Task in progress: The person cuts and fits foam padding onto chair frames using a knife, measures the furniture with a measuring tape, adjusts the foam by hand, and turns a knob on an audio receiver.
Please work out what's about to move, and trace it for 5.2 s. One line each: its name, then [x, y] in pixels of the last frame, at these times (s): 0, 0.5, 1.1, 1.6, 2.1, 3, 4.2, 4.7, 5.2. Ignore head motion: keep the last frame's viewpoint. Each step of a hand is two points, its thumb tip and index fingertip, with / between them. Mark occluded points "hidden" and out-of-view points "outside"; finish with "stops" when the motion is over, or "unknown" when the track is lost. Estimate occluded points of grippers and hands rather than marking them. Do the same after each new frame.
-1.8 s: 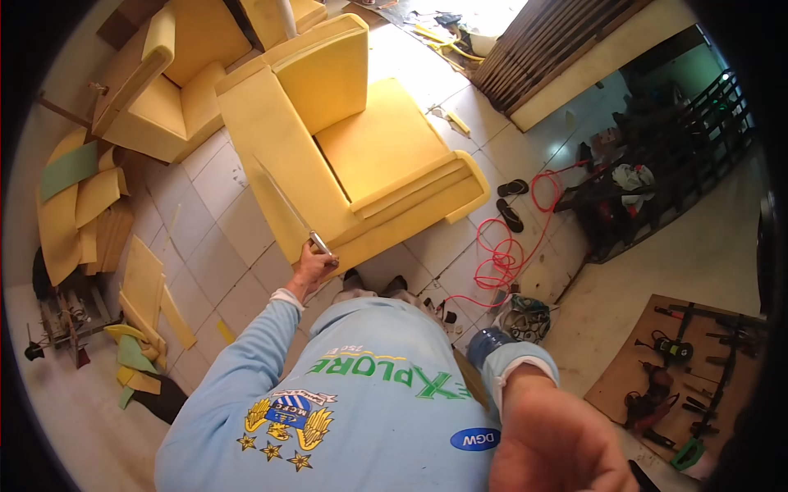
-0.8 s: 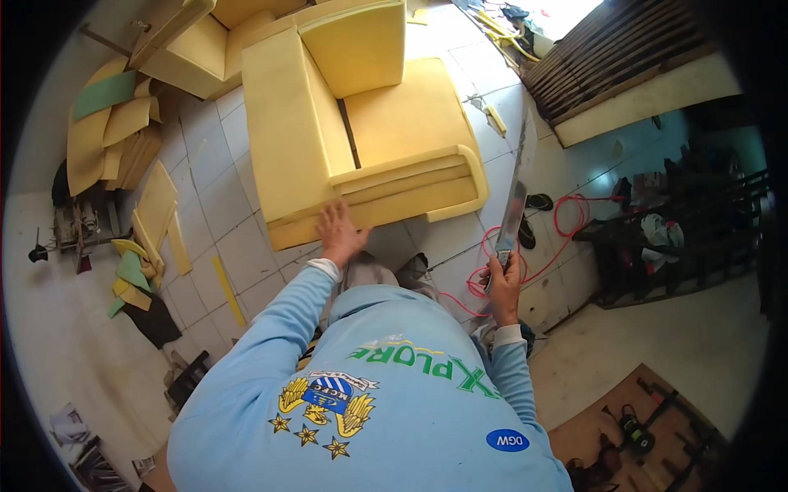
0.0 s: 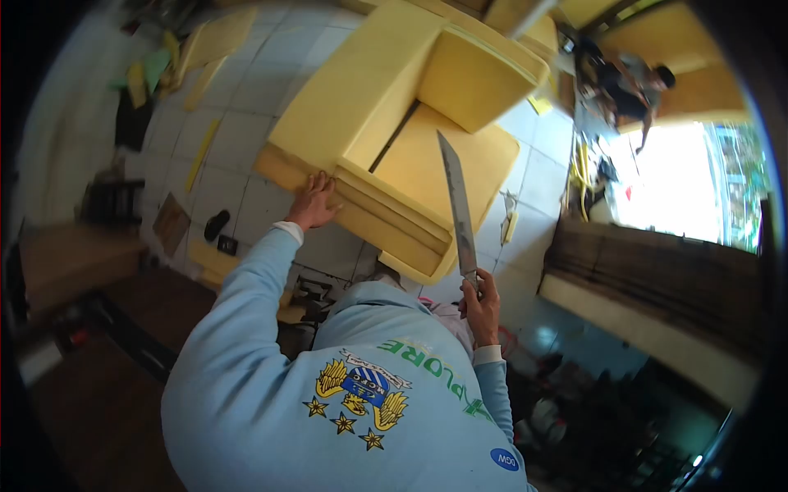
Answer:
long steel knife: [459, 215] [393, 168] [362, 157] [357, 159] [361, 161] [401, 178] [407, 191] hidden hidden
long yellow foam strip: hidden hidden [420, 213] [420, 213] [416, 208] [423, 213] [435, 221] hidden hidden
left hand: [340, 208]/[331, 178] [397, 230]/[366, 218] [355, 187]/[337, 177] [332, 163]/[326, 162] [336, 163]/[330, 164] [330, 164]/[326, 163] [326, 167]/[319, 167] unknown
right hand: [466, 283]/[472, 271] [438, 193]/[429, 176] [399, 175]/[390, 163] [399, 176]/[389, 162] [398, 175]/[388, 162] [445, 186]/[433, 174] [462, 199]/[450, 188] unknown

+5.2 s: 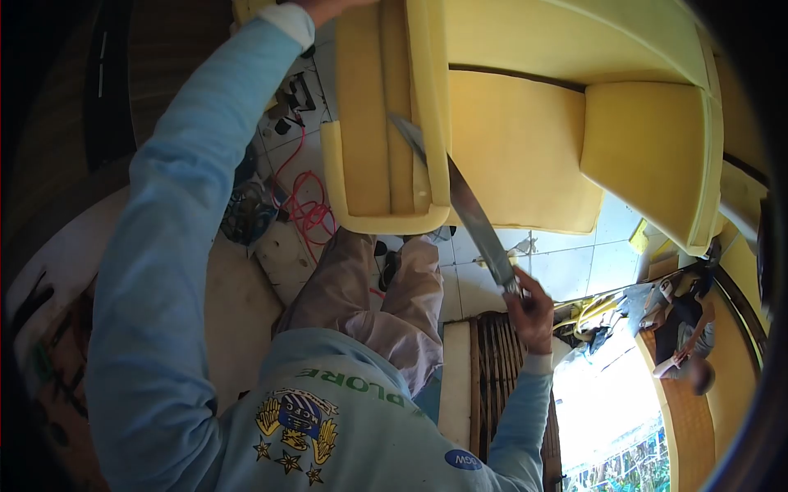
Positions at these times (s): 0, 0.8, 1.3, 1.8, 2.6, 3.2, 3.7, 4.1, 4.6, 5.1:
long steel knife: hidden [455, 219] [442, 235] [429, 248] [403, 263] [374, 255] [397, 171] [365, 237] [348, 237] [335, 231]
long yellow foam strip: hidden [440, 198] [456, 203] [449, 213] [439, 214] [418, 221] [422, 231] [410, 232] [407, 239] [399, 236]

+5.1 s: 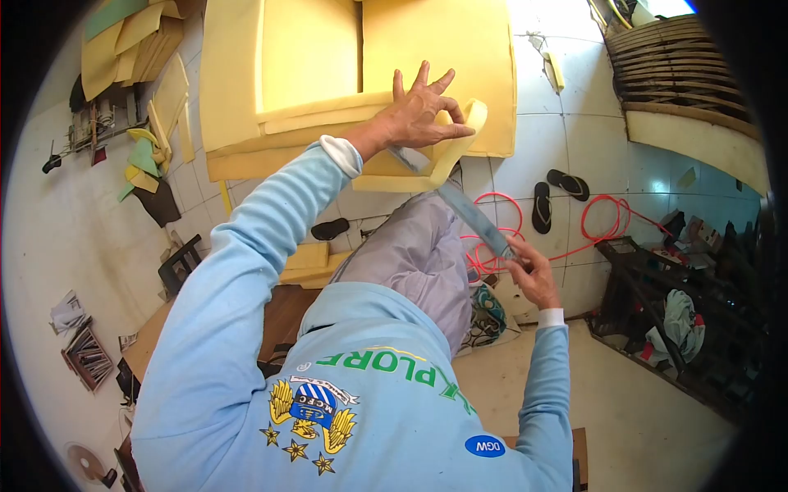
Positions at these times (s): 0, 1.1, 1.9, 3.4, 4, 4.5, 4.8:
long steel knife: [456, 200] [426, 182] [382, 154] [414, 205] [416, 207] [325, 203] [399, 212]
long yellow foam strip: [463, 140] [468, 162] [456, 170] [461, 178] [466, 182] [466, 180] [457, 134]
left hand: [464, 140]/[451, 126] [454, 184]/[442, 158] [431, 181]/[427, 167] [426, 183]/[422, 171] [427, 182]/[424, 170] [432, 173]/[429, 160] [328, 86]/[329, 82]
right hand: [509, 263]/[507, 238] [467, 235]/[467, 209] [441, 220]/[442, 198] [458, 242]/[453, 216] [459, 249]/[456, 224] [367, 226]/[362, 201] [428, 287]/[440, 268]

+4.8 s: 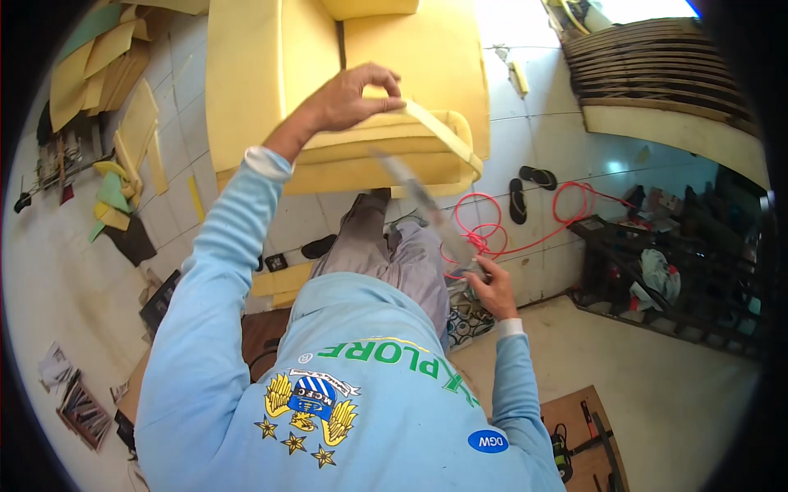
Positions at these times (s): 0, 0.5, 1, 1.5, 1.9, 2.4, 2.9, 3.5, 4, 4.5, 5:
long steel knife: [433, 215] [639, 177] [624, 194] [596, 196] [547, 208] [543, 186] [485, 96] [278, 102] [297, 73] hidden hidden
long yellow foam strip: [453, 145] [631, 168] [521, 183] [521, 183] [521, 183] [521, 183] [521, 183] [521, 183] hidden hidden hidden
left hand: [405, 109]/[401, 105] [450, 203]/[450, 160] [399, 170]/[366, 129] [328, 162]/[298, 139] [308, 177]/[295, 151] [329, 176]/[309, 145] [324, 172]/[293, 145] [226, 229]/[230, 213] [193, 292]/[194, 288] [183, 280]/[188, 281] [161, 274]/[166, 275]
right hand: [468, 274]/[474, 257] [633, 222]/[640, 220] [621, 223]/[624, 226] [596, 229]/[605, 228] [540, 251]/[546, 254] [537, 229]/[541, 230] [499, 161]/[506, 154] [290, 166]/[306, 156] [315, 140]/[321, 126] [220, 133]/[231, 127] [88, 224]/[89, 218]

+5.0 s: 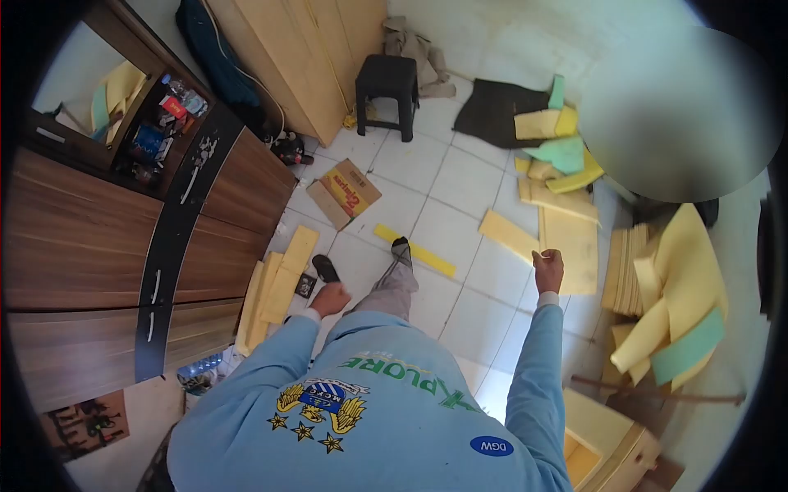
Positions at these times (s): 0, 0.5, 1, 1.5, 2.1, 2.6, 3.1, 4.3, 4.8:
left hand: [347, 299]/[341, 300] [356, 188]/[350, 204] [357, 152]/[354, 155] [364, 134]/[366, 139] [422, 135]/[423, 138] [456, 116]/[451, 123] [444, 100]/[437, 108] [468, 102]/[471, 114] [500, 172]/[502, 180]
right hand: [534, 254]/[538, 258] [493, 293]/[494, 294] [477, 112]/[478, 116] outside outside outside outside outside [406, 88]/[399, 91]

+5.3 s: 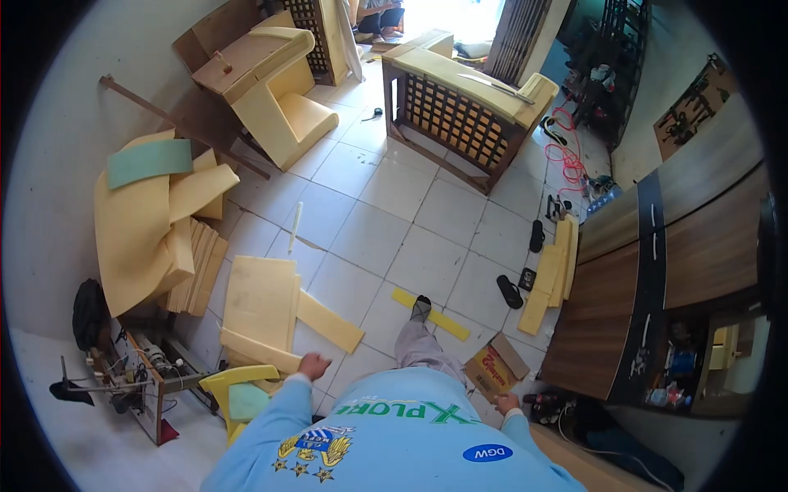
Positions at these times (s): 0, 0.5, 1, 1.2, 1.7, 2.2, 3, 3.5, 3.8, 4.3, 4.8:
black tape measure: [377, 112] [377, 112] [377, 112] [377, 112] [377, 112] [377, 112] [377, 112] [377, 112] [380, 112] [383, 106] [389, 41]
left hand: [331, 359]/[320, 362] [346, 305]/[342, 312] [342, 178]/[340, 189] [352, 128]/[349, 136] [397, 77]/[387, 71] [414, 46]/[412, 40] [415, 46]/[413, 41] [392, 62]/[390, 66] [384, 107]/[379, 103] [387, 93]/[386, 99] [394, 32]/[396, 44]
right hand: [494, 395]/[497, 393] [472, 185]/[473, 183] [478, 196]/[482, 199] [492, 185]/[495, 189] [456, 66]/[456, 69] [475, 52]/[476, 64] [441, 49]/[441, 58] [418, 38]/[424, 33] [419, 39]/[427, 36] [418, 38]/[424, 35] [393, 28]/[400, 27]

